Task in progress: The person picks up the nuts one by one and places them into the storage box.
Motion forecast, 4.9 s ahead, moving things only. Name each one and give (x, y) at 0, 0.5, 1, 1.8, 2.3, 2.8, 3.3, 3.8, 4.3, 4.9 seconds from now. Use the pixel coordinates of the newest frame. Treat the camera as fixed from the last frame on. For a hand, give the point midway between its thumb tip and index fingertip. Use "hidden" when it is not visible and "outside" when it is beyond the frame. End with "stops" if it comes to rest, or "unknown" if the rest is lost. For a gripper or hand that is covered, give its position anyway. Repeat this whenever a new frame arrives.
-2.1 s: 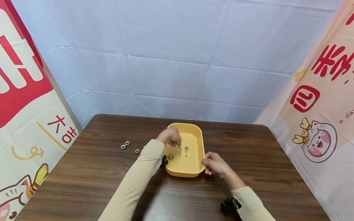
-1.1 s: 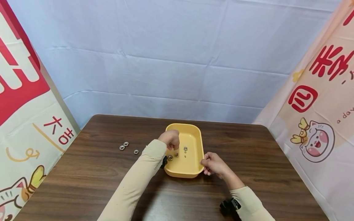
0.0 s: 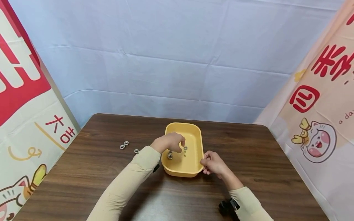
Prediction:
left hand: (186, 149) (185, 148) (181, 148) (171, 149) (164, 150) (154, 150) (146, 152) (142, 151) stops

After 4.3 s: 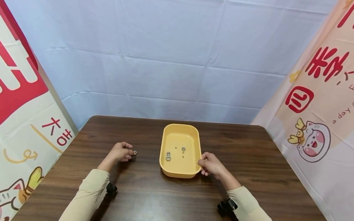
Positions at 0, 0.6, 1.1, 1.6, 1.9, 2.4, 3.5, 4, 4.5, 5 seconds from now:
silver hex nut: (135, 152) (135, 152) (135, 153) (136, 152) (138, 147) (138, 145) (154, 141) (161, 140) (167, 139) (175, 139)
left hand: (138, 150) (138, 153) (140, 155) (141, 154) (142, 149) (144, 147) (159, 143) (166, 143) (172, 141) (180, 141)

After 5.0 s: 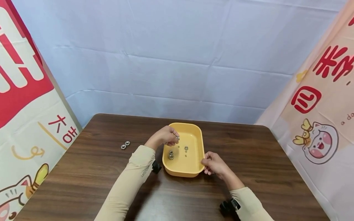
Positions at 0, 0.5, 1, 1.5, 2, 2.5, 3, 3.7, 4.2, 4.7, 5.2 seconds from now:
silver hex nut: (178, 138) (179, 142) (178, 149) (176, 156) stops
left hand: (183, 140) (182, 142) (183, 144) (185, 146) (188, 147) (188, 148) (185, 149) (177, 150) (169, 148) (160, 148) (150, 150)

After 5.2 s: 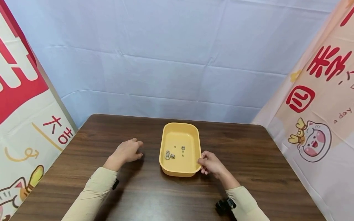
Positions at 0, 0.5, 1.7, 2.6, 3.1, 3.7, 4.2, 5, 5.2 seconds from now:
silver hex nut: (120, 147) (120, 147) (120, 147) (120, 147) (121, 148) (124, 141) (127, 141) (137, 140) (142, 140)
left hand: (147, 150) (137, 151) (124, 147) (126, 150) (126, 149) (129, 143) (132, 143) (142, 142) (147, 142)

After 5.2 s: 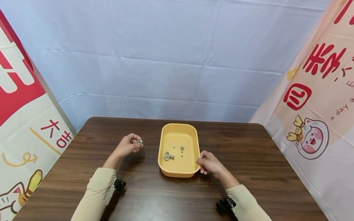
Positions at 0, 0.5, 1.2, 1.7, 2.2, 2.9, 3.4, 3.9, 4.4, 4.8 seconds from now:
silver hex nut: (141, 141) (148, 140) (158, 137) (164, 137) (168, 139) hidden hidden hidden (170, 149) (170, 149)
left hand: (145, 143) (153, 142) (164, 139) (170, 139) (173, 141) (176, 143) (177, 144) (180, 145) (182, 145) (187, 146)

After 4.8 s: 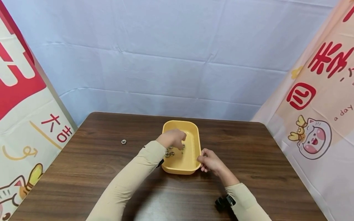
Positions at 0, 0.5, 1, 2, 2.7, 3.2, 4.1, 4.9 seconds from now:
left hand: (188, 143) (185, 147) (179, 149) (162, 149) (147, 151) (137, 149) (131, 139) (130, 144)

